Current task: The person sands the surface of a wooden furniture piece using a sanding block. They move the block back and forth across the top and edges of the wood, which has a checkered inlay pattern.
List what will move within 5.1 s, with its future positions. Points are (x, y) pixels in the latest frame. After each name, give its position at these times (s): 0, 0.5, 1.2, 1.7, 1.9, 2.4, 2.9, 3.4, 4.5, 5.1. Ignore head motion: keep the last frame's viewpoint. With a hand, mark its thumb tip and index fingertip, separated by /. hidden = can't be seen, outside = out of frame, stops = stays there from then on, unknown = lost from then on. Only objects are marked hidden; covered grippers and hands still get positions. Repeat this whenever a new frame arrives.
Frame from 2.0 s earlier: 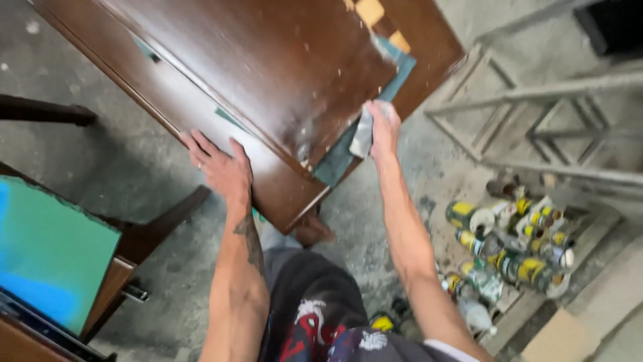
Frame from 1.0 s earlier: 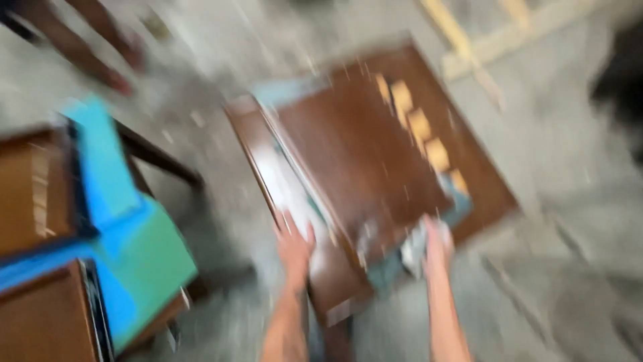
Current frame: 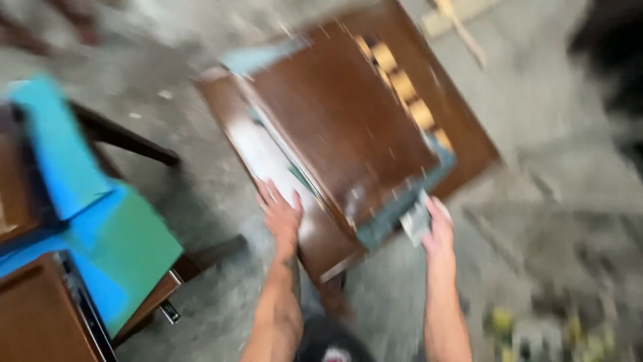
grey folded sandpaper: (416, 220) (420, 194) (425, 182) (422, 183) (421, 183) (444, 184) (423, 195) (422, 197) (441, 193) (426, 186)
right hand: (425, 196)/(432, 195) (428, 201)/(417, 187) (427, 187)/(423, 174) (426, 191)/(422, 175) (424, 192)/(421, 175) (447, 186)/(451, 178) (420, 169)/(428, 177) (425, 173)/(434, 179) (448, 167)/(450, 175) (428, 161)/(434, 166)

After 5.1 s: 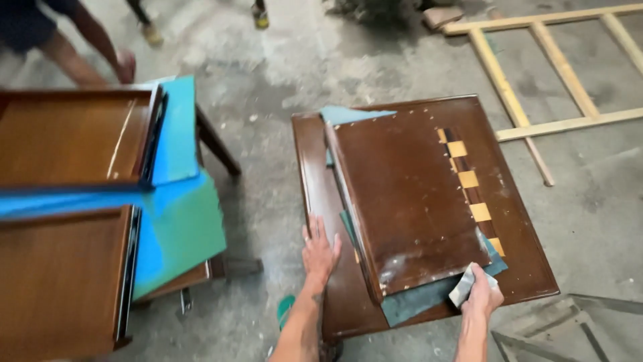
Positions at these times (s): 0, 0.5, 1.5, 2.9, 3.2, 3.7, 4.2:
grey folded sandpaper: (464, 288) (445, 304) outside (474, 284) (470, 283) stops
left hand: (338, 237)/(319, 216) (337, 240)/(319, 218) (353, 318)/(348, 300) (423, 234)/(418, 212) stops
right hand: (475, 263)/(479, 271) (464, 281)/(469, 271) outside (482, 261)/(482, 271) (478, 256)/(486, 271) stops

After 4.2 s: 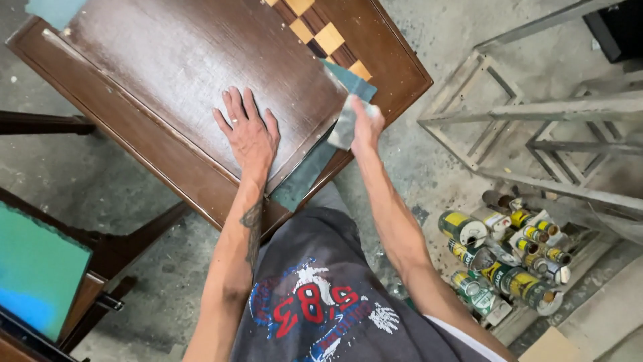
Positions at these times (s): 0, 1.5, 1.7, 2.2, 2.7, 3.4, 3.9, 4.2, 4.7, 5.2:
grey folded sandpaper: (346, 124) (328, 91) (309, 110) (354, 124) (328, 162) (299, 188) (297, 190) (299, 184) (309, 175) (292, 189)
left hand: (270, 113)/(248, 90) (264, 118)/(250, 92) (261, 120)/(248, 94) (313, 182)/(305, 151) (254, 171)/(228, 152) (253, 169)/(230, 148) (250, 168)/(231, 146) (245, 173)/(231, 149) (256, 168)/(237, 147) (301, 187)/(274, 174)
right hand: (343, 93)/(364, 102) (306, 105)/(308, 82) (293, 138)/(286, 118) (362, 126)/(360, 110) (321, 143)/(326, 139) (284, 171)/(292, 170) (282, 175)/(287, 172) (285, 167)/(293, 169) (294, 157)/(304, 154) (279, 167)/(276, 171)

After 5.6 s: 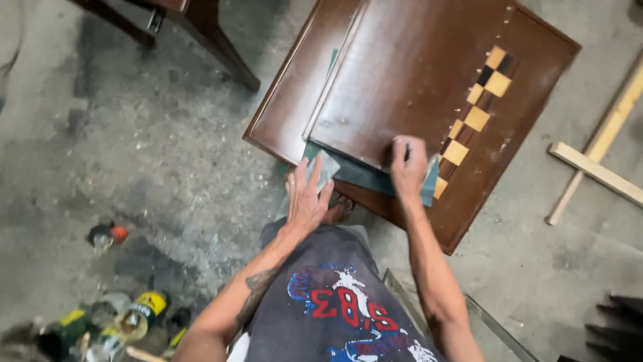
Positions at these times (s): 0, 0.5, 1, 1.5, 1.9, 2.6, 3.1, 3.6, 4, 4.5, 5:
grey folded sandpaper: (323, 169) (318, 150) (324, 154) (323, 149) (326, 148) (325, 138) (325, 143) (327, 147) (325, 147) (327, 142) (327, 140)
left hand: (331, 183)/(321, 158) (330, 158)/(312, 136) (339, 163)/(316, 141) (336, 162)/(317, 136) (335, 159)/(319, 130) (330, 148)/(325, 132) (331, 156)/(320, 136) (329, 174)/(322, 138) (321, 177)/(319, 140) (328, 171)/(325, 138) (329, 162)/(323, 131)
right hand: (401, 140)/(397, 141) (394, 132)/(401, 123) stops

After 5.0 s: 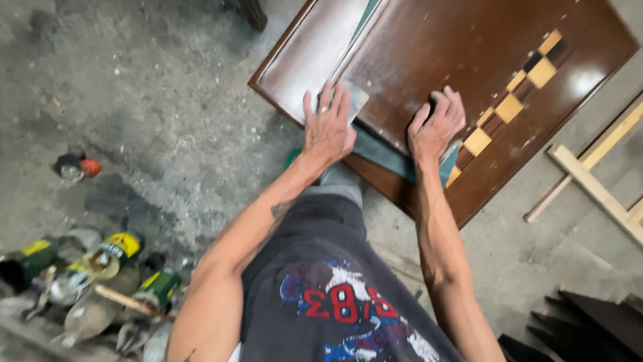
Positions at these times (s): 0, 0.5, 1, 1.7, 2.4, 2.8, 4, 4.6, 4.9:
grey folded sandpaper: (350, 103) (350, 107) (349, 108) (352, 101) (332, 114) (347, 112) (352, 109) (349, 111) (349, 116)
left hand: (347, 128)/(348, 91) (346, 131)/(347, 94) (343, 132)/(344, 95) (349, 125)/(346, 89) (324, 140)/(332, 113) (341, 124)/(345, 100) (356, 121)/(346, 98) (355, 121)/(344, 97) (353, 127)/(342, 104)

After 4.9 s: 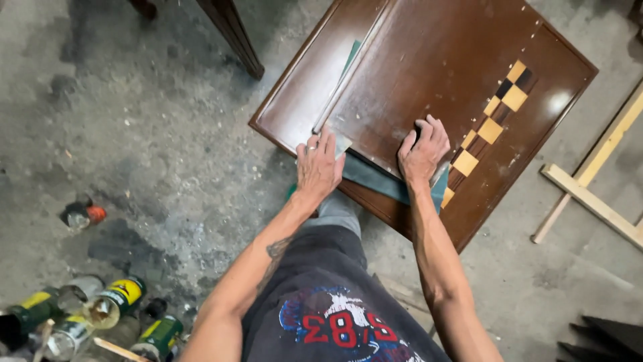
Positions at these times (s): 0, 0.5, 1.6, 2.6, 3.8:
grey folded sandpaper: (340, 145) (336, 142) (339, 166) (338, 153) (358, 187)
left hand: (344, 155)/(332, 135) (338, 153)/(331, 136) (344, 158)/(331, 146) (329, 131)/(332, 143) (353, 160)/(353, 176)

